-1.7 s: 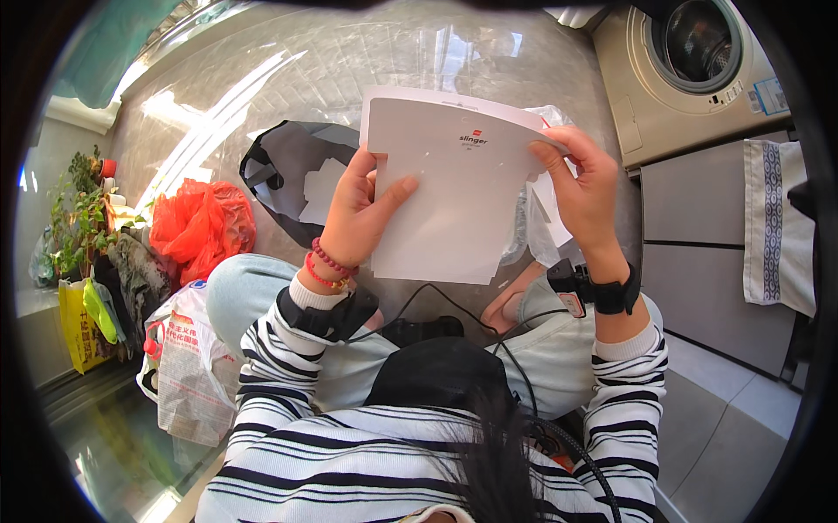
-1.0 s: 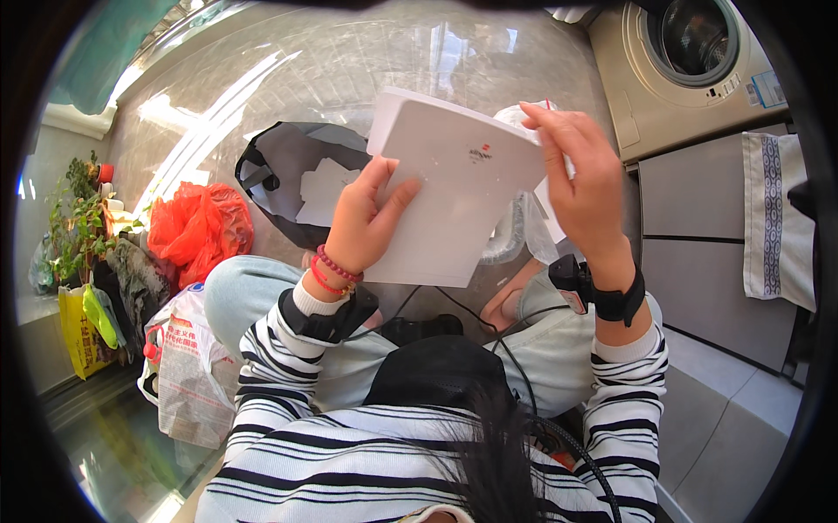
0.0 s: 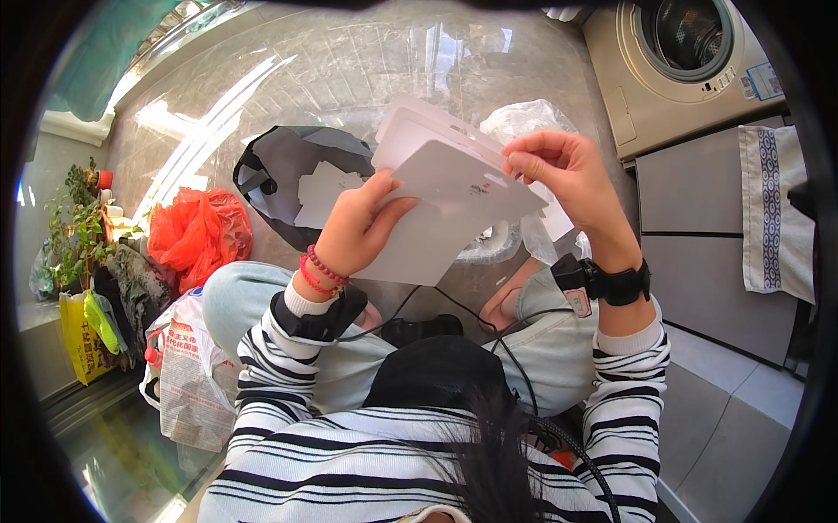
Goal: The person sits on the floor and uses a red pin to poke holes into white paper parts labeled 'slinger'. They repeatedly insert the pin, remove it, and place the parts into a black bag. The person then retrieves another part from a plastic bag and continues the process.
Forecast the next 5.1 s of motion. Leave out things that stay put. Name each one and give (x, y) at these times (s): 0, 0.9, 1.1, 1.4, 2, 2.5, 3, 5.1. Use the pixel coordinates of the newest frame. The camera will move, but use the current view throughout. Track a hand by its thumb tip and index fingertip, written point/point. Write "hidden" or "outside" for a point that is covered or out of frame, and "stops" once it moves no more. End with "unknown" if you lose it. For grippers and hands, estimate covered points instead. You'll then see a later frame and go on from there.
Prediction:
stack of white slinger cards: (439, 196) (414, 188) (429, 191) (429, 190) (442, 183) (433, 169) (445, 169) (445, 158)
small red pin: hidden hidden hidden hidden hidden (551, 140) hidden (436, 174)
left hand: (408, 205)/(402, 190) (389, 203)/(379, 174) (395, 210)/(387, 169) (397, 198)/(355, 121) (409, 197)/(399, 168) (401, 181)/(393, 164) (407, 200)/(380, 130) (422, 194)/(423, 170)
right hand: (514, 160)/(505, 154) (649, 106)/(646, 104) (648, 106)/(646, 102) (584, 121)/(576, 111) (541, 136)/(530, 131) (525, 136)/(540, 133) (527, 131)/(536, 134) (448, 180)/(452, 180)

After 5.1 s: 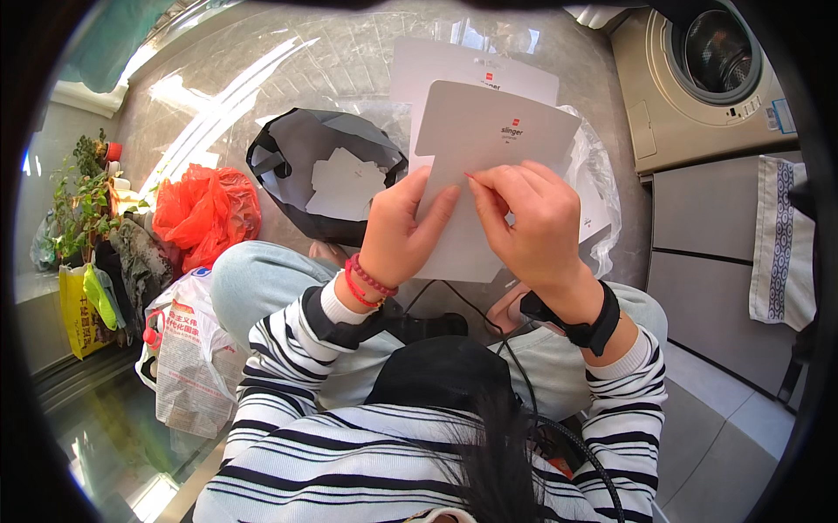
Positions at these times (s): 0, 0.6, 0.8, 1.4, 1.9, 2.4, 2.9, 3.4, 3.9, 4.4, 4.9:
stack of white slinger cards: (478, 160) (487, 158) (473, 163) (484, 174) (485, 174) (483, 170) (465, 171) (472, 166) (471, 163) (476, 161) (462, 159)
small red pin: (469, 175) (476, 179) (507, 163) (481, 162) (481, 165) (483, 174) (530, 149) (529, 147) (530, 145) (532, 147) (519, 153)
left hand: (451, 194)/(454, 169) (458, 198)/(460, 171) (442, 183)/(445, 160) (454, 197)/(450, 167) (456, 199)/(452, 171) (451, 200)/(452, 174) (428, 178)/(426, 149) (429, 185)/(424, 166) (427, 187)/(424, 169) (431, 194)/(433, 176) (422, 179)/(415, 158)
right hand: (480, 183)/(485, 184) (486, 187)/(492, 188) (494, 184)/(506, 191) (494, 173)/(501, 170) (495, 177)/(501, 175) (497, 185)/(505, 189) (539, 162)/(544, 161) (542, 162)/(547, 165) (544, 162)/(550, 163) (540, 158)/(549, 164) (532, 164)/(541, 172)

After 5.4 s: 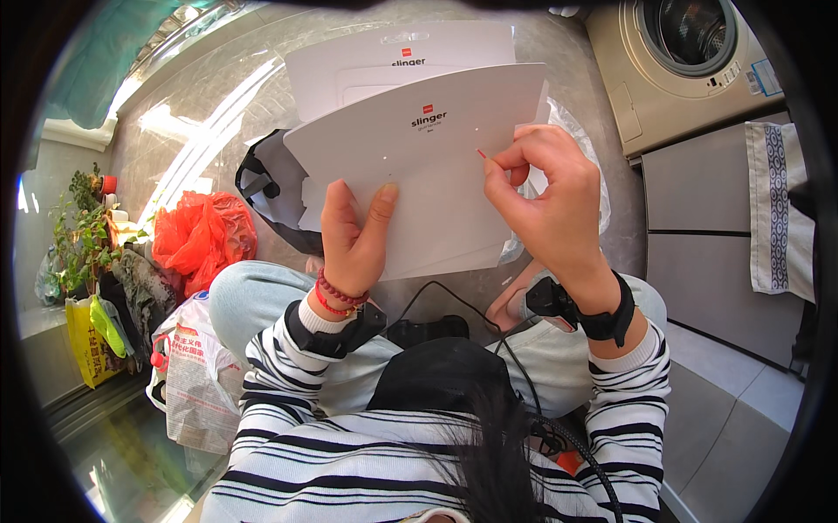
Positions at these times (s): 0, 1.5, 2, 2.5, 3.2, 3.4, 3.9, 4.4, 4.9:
stack of white slinger cards: (427, 162) (411, 157) (430, 168) (438, 178) (450, 206) (451, 212) (439, 229) (411, 180) (432, 186)
small red pin: (482, 153) (448, 182) (483, 151) (576, 95) (502, 141) (493, 144) (487, 173) hidden hidden
left hand: (389, 192)/(383, 173) (371, 185)/(355, 147) (389, 190)/(382, 163) (403, 193)/(399, 172) (422, 225)/(423, 202) (420, 234)/(428, 205) (395, 240)/(400, 219) (363, 214)/(365, 199) (357, 229)/(383, 216)
right hand: (496, 165)/(509, 171) (465, 187)/(471, 183) (493, 167)/(496, 162) (572, 115)/(561, 97) (515, 181)/(506, 166) (508, 185)/(501, 173) (495, 205)/(489, 203) (520, 178)/(524, 169) (479, 195)/(487, 143)

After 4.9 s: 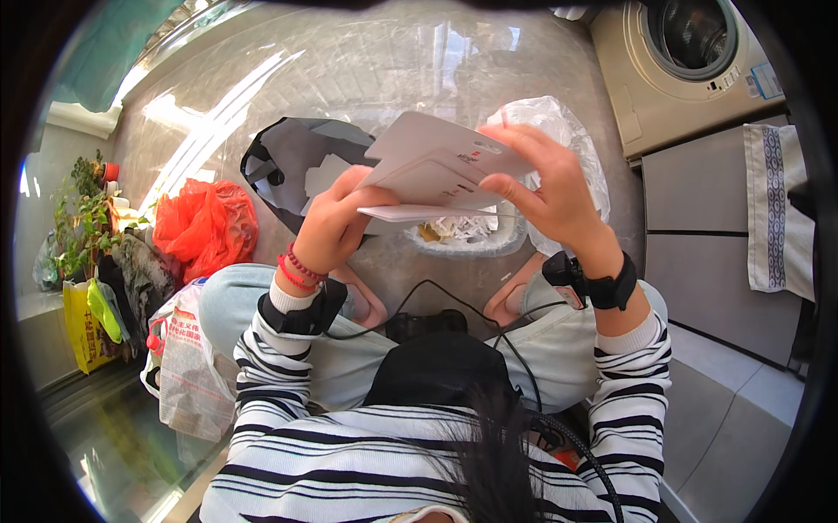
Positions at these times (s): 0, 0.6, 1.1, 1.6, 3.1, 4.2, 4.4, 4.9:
stack of white slinger cards: (439, 170) (421, 174) (408, 199) (419, 203) (347, 208) (346, 205) (348, 206) (340, 208)
pile of white die-cut cards: (326, 177) (326, 177) (326, 177) (326, 177) (326, 177) (332, 198) (334, 199) (326, 200)
left hand: (363, 211)/(389, 198) (344, 173)/(284, 138) (372, 210)/(348, 180) (383, 215)/(353, 176) (282, 219)/(280, 216) (302, 236)/(302, 227) (303, 240)/(307, 223) (307, 210)/(299, 184)
right hand: (484, 179)/(492, 131) (473, 190)/(472, 181) (433, 218)/(440, 203) (443, 223)/(451, 201) (364, 186)/(371, 176) (332, 190)/(347, 167) (338, 195)/(351, 175) (338, 200)/(345, 182)

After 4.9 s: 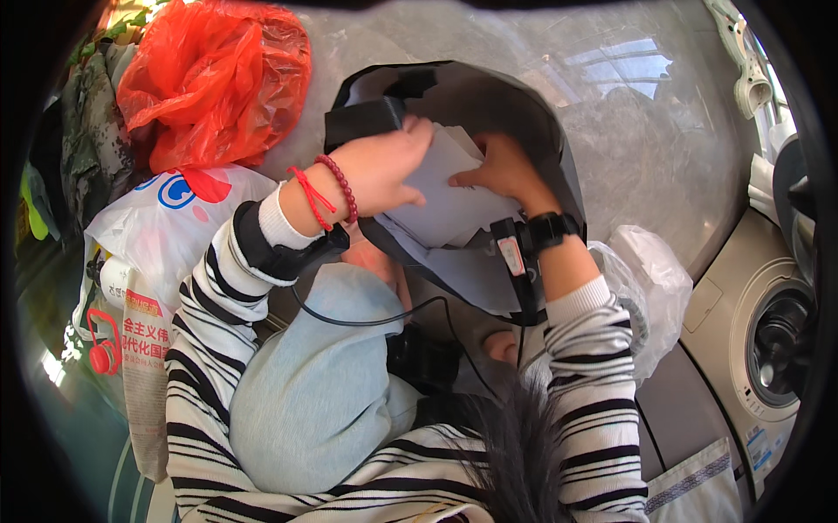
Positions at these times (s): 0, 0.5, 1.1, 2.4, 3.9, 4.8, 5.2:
stack of white slinger cards: (443, 190) (471, 164) (452, 151) (453, 159) (451, 117) (448, 126) (453, 127)
black bag with grey lining: (461, 180) (415, 142) stops
pile of white die-cut cards: (443, 186) (475, 156) (454, 143) (455, 145) (449, 107) (448, 120) (451, 121)
left hand: (415, 199)/(425, 142) (409, 169)/(421, 135) (393, 152)/(412, 106) (432, 147)/(417, 112) (402, 71)/(399, 68) (400, 77)/(393, 67) (412, 84)/(407, 72)
right hand: (453, 187)/(470, 155) (490, 195)/(518, 165) (465, 173)/(484, 147) (536, 135)/(521, 123) (535, 131)/(522, 116) (534, 132)/(522, 114) (536, 122)/(504, 111)

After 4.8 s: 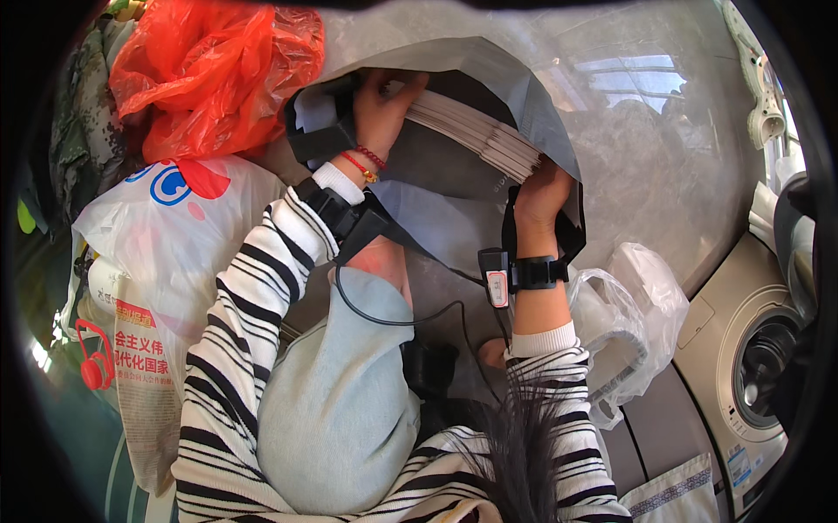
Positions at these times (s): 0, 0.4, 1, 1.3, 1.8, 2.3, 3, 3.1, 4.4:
stack of white slinger cards: (469, 133) (475, 136) (454, 125) (462, 122) (482, 139) (493, 147) (450, 125) (452, 122) (485, 133)
pile of white die-cut cards: (471, 128) (478, 131) (456, 118) (464, 116) (485, 134) (499, 142) (450, 120) (452, 117) (485, 126)
left hand: (423, 76)/(414, 63) (437, 85)/(431, 72) (440, 97)/(422, 65) (445, 88)/(425, 71) (447, 89)/(440, 74) (491, 177)/(484, 110) (473, 155)/(479, 110) (474, 148)/(480, 109) (458, 140)/(461, 92)
right hand: (556, 148)/(545, 127) (562, 141)/(530, 125) (497, 98)/(517, 101) (507, 112)/(512, 103) (564, 127)/(545, 109) (554, 124)/(535, 109) (522, 128)/(525, 116) (519, 131)/(526, 119) (513, 132)/(526, 111)

